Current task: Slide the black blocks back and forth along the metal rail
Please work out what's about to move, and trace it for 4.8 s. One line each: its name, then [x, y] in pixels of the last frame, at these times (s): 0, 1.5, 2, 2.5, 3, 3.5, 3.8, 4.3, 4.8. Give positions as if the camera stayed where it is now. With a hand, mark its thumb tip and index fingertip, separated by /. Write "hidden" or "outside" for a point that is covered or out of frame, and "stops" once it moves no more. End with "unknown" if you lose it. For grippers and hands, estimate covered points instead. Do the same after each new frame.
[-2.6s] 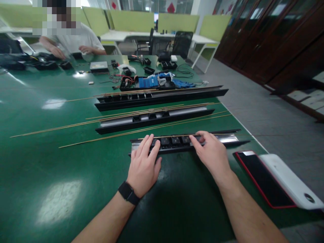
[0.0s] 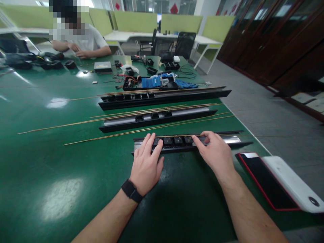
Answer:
right hand: [194, 136]/[201, 136] [194, 136]/[200, 135] [194, 136]/[201, 136] [194, 137]/[202, 135] [195, 137]/[201, 133] [196, 138]/[195, 132] [197, 139]/[197, 131] [201, 137]/[199, 134] [196, 140]/[194, 133]

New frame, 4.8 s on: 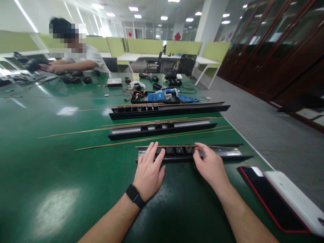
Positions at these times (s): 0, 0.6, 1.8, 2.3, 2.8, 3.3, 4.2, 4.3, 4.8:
long thin brass rod: [218, 146] [211, 146] [201, 146] [197, 147] [194, 146] [188, 147] [178, 146] [178, 146] [173, 146]

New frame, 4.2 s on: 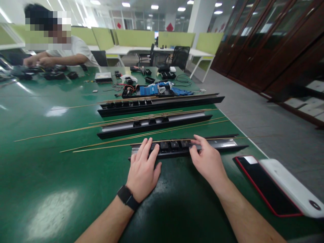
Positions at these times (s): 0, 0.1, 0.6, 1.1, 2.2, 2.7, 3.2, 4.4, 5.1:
long thin brass rod: [174, 140] [174, 140] [168, 141] [164, 141] [154, 142] [150, 143] [144, 143] [136, 143] [133, 144]

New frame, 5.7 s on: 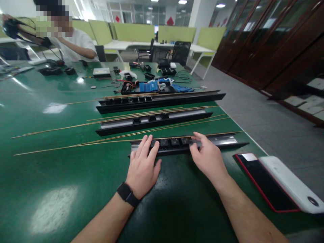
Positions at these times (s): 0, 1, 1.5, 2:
long thin brass rod: [126, 141] [116, 141] [113, 142] [109, 142]

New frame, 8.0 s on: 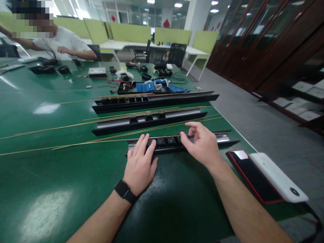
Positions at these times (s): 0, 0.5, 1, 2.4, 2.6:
right hand: [182, 133]/[186, 124] [180, 141]/[182, 130] [179, 141]/[180, 133] [186, 136]/[189, 132] [191, 134]/[193, 131]

